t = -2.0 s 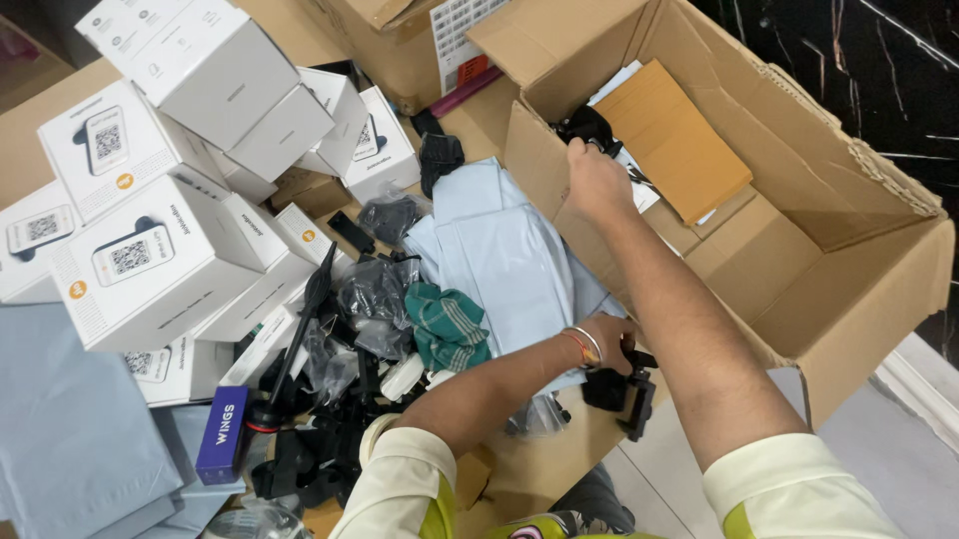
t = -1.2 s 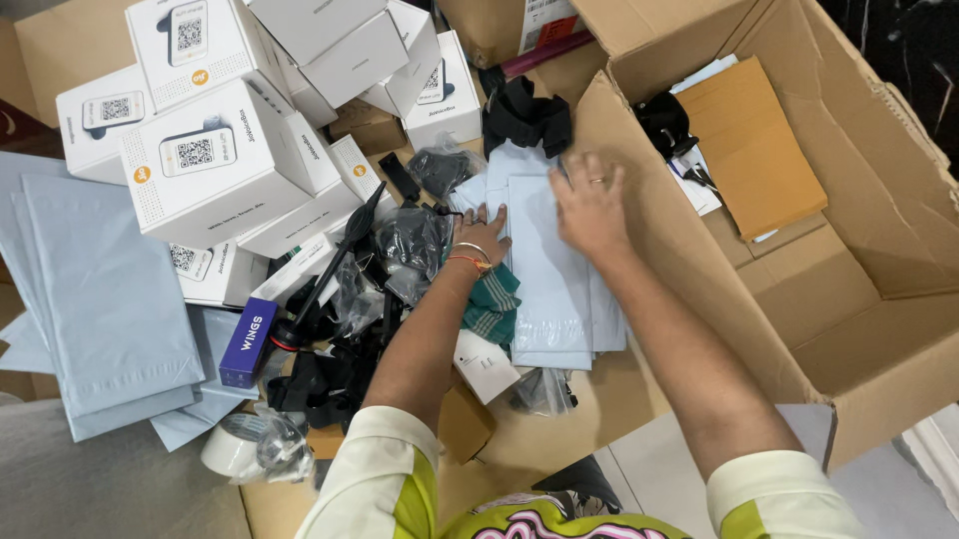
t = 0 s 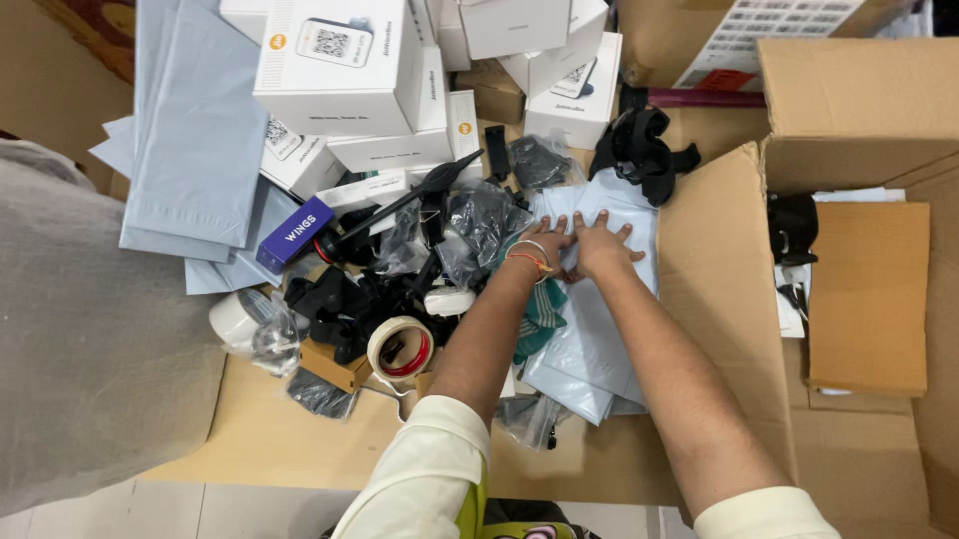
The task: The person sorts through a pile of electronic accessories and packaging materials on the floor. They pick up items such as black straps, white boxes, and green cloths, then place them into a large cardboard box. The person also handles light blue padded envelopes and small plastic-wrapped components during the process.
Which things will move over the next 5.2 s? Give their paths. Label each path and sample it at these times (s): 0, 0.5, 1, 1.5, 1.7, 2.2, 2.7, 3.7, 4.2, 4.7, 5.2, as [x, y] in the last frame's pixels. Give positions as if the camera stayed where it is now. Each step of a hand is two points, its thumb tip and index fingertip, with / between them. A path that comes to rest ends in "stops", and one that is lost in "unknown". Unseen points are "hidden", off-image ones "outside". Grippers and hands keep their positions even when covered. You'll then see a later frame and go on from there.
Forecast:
green checked cloth: [539, 317] [539, 317] [539, 317] [539, 317] [519, 311] [546, 209] [583, 217] [618, 202] [599, 303] stops
flat white product box: [364, 193] [364, 193] [364, 193] [353, 201] [371, 190] [469, 164] [536, 231] [581, 272] [585, 212] [912, 260] [831, 387]
left hand: [564, 284]/[580, 231] [566, 279]/[586, 228] [511, 230]/[515, 223] [437, 185]/[375, 186] [428, 181]/[370, 179] [508, 184]/[464, 138] [572, 212]/[580, 199] [575, 218]/[588, 197] [555, 171]/[555, 176] [846, 239]/[818, 203] [833, 292]/[790, 264]
right hand: [570, 284]/[574, 212] [573, 287]/[578, 212] [581, 288]/[585, 215] [511, 257]/[542, 241] [504, 302]/[530, 239] [589, 211]/[604, 165] [611, 178]/[620, 193] [617, 198]/[609, 194] [619, 238]/[631, 229] [883, 256]/[915, 253] [821, 377]/[842, 365]

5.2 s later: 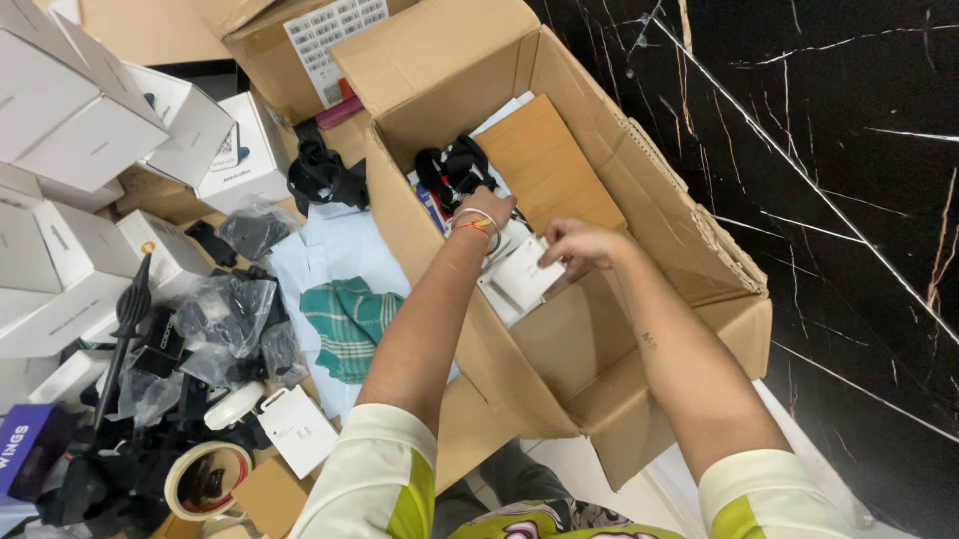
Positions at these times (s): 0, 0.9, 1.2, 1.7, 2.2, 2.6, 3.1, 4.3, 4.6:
green checked cloth: [351, 325] [351, 325] [351, 325] [364, 330] [351, 275] [350, 275] [349, 278] [290, 248] [351, 257]
small white charger box: [67, 377] [67, 377] [67, 377] [67, 377] [67, 377] [67, 377] hidden hidden [312, 281]
left hand: [514, 198]/[484, 195] [505, 222]/[503, 208] [442, 194]/[440, 178] [274, 312]/[243, 280] [280, 325]/[262, 280] [229, 300]/[226, 306] [105, 358]/[68, 364] [281, 259]/[266, 248] [300, 266]/[293, 253]
right hand: [542, 265]/[551, 246] [518, 251]/[529, 249] [452, 181]/[468, 181] [357, 325]/[323, 290] [332, 306]/[304, 264] [325, 310]/[301, 266] [318, 326]/[299, 271] [255, 264]/[271, 231] [298, 231]/[308, 244]

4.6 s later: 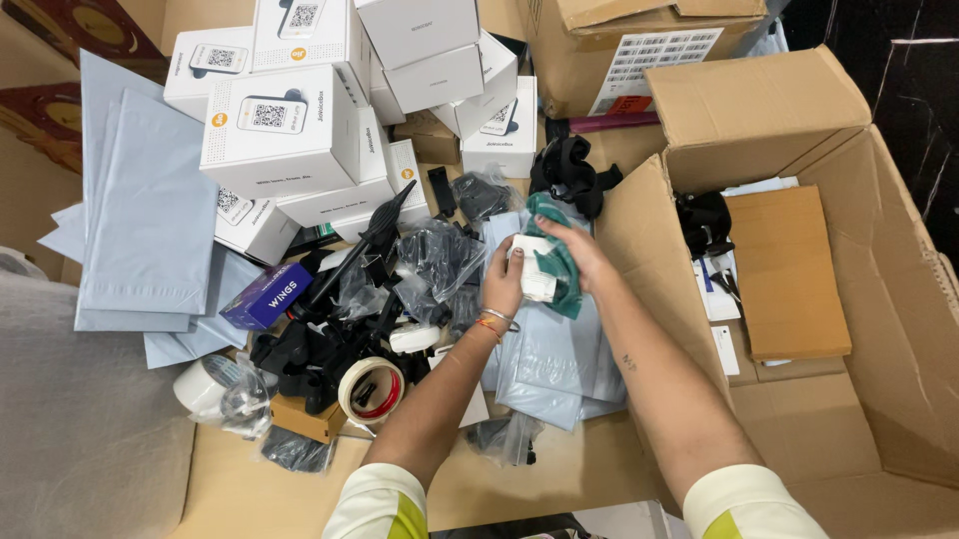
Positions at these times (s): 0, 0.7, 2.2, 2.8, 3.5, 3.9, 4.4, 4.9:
green checked cloth: [557, 258] [550, 251] [571, 288] stops
small white charger box: [535, 268] [502, 240] [780, 299] [777, 330] [716, 316] [723, 322] hidden hidden
left hand: [520, 247]/[515, 232] [488, 226]/[473, 219] [775, 317]/[766, 240] [711, 292]/[701, 270] [707, 274]/[693, 268] [738, 262]/[738, 255] [664, 246]/[671, 234] [491, 242]/[502, 240]
right hand: [542, 219]/[534, 231] [530, 242]/[548, 263] [755, 326]/[809, 267] [754, 372]/[803, 305] [702, 335]/[716, 299] [717, 331]/[720, 300] [677, 254]/[683, 230] [503, 292]/[499, 280]

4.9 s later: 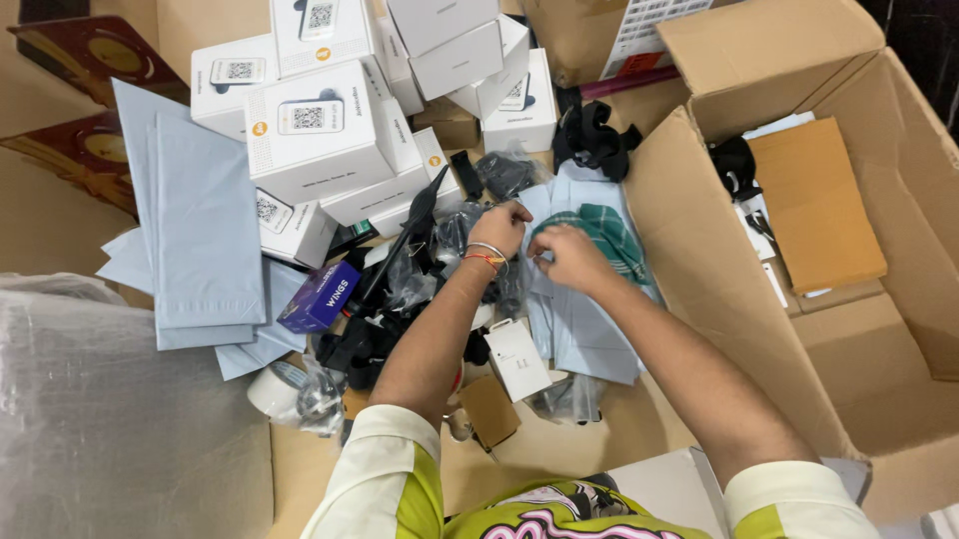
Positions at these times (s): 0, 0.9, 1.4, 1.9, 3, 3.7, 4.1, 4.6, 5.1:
green checked cloth: [602, 240] [602, 240] [587, 247] [559, 221] [609, 251] stops
white travel plug adapter: [481, 316] [544, 211] [526, 223] hidden [668, 190] [782, 196] hidden hidden hidden
black strap bundle: [733, 166] [733, 166] [733, 166] [733, 166] [733, 166] [757, 176] [784, 160] [737, 170] [774, 183]
left hand: [518, 220]/[528, 217] [497, 194]/[510, 200] [514, 194]/[528, 202] [540, 202]/[557, 200] [647, 162]/[649, 155] [770, 147]/[754, 150] [776, 133]/[762, 119] [725, 180]/[715, 177] [754, 157]/[750, 137]
right hand: [537, 266]/[532, 255] [534, 228]/[553, 223] [584, 284]/[577, 241] [551, 215]/[567, 190] [685, 195]/[683, 171] [776, 208]/[790, 183] [712, 215]/[705, 181] [678, 217]/[692, 188] [697, 206]/[727, 165]

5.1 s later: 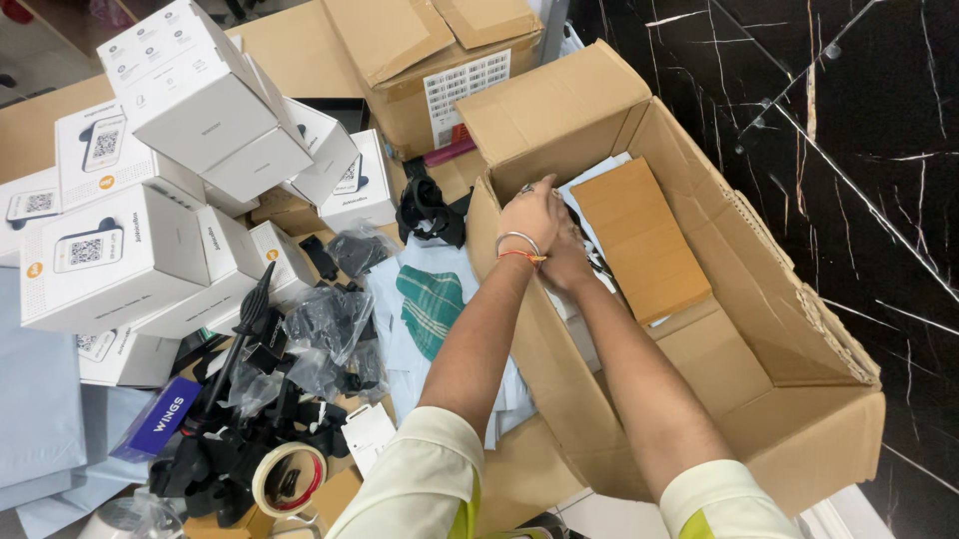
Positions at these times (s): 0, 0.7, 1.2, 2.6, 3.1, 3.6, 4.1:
black strap bundle: [571, 222] [534, 224] stops
left hand: [553, 200]/[550, 181] [354, 301]/[361, 281] [328, 348]/[313, 315] [323, 342]/[310, 311] [323, 345]/[312, 312] [328, 353]/[319, 319] [335, 345]/[327, 315]
right hand: [528, 248]/[546, 206] [386, 319]/[368, 292] [329, 365]/[325, 302] [324, 346]/[323, 304] [325, 349]/[325, 309] [334, 363]/[328, 318] [351, 369]/[339, 311]

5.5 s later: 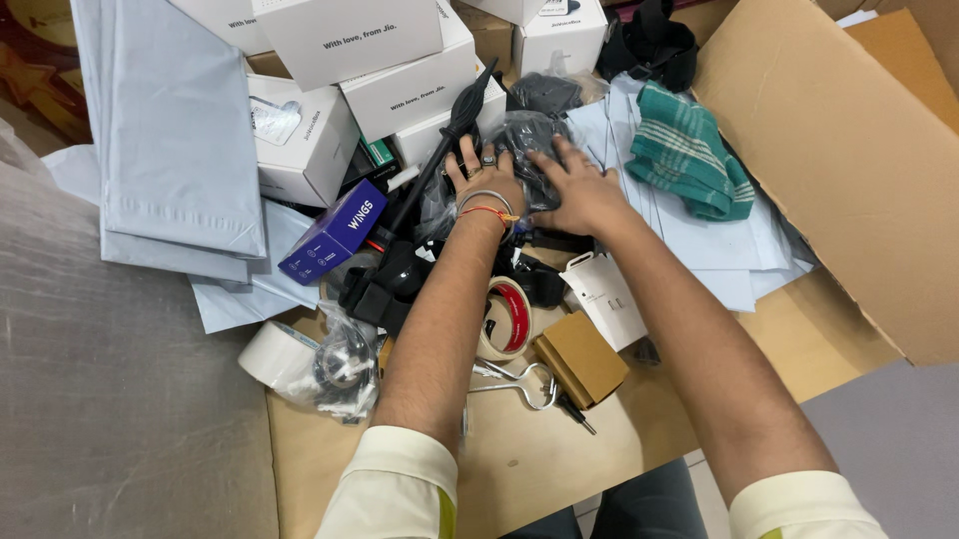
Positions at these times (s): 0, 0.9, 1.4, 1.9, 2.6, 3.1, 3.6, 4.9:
green checked cloth: [686, 154] [686, 154] [686, 154] [686, 154] [532, 130] [584, 131] [600, 146] [587, 188]
white box with hang tab: [607, 299] [582, 153] [579, 166] [549, 159] [567, 165] [580, 169] [593, 157] [582, 159]
left hand: [515, 195]/[502, 153] [549, 125]/[586, 118] [596, 181]/[579, 110] [555, 133]/[547, 112] [520, 134]/[534, 123] [552, 136]/[567, 140] [546, 132]/[544, 138] [584, 148]/[540, 137]
right hand: [536, 227]/[536, 151] [597, 115]/[606, 95] [590, 112]/[581, 121] [618, 105]/[638, 71] [536, 125]/[540, 93] [594, 140]/[584, 133] [603, 157]/[594, 132] [599, 151]/[577, 152]

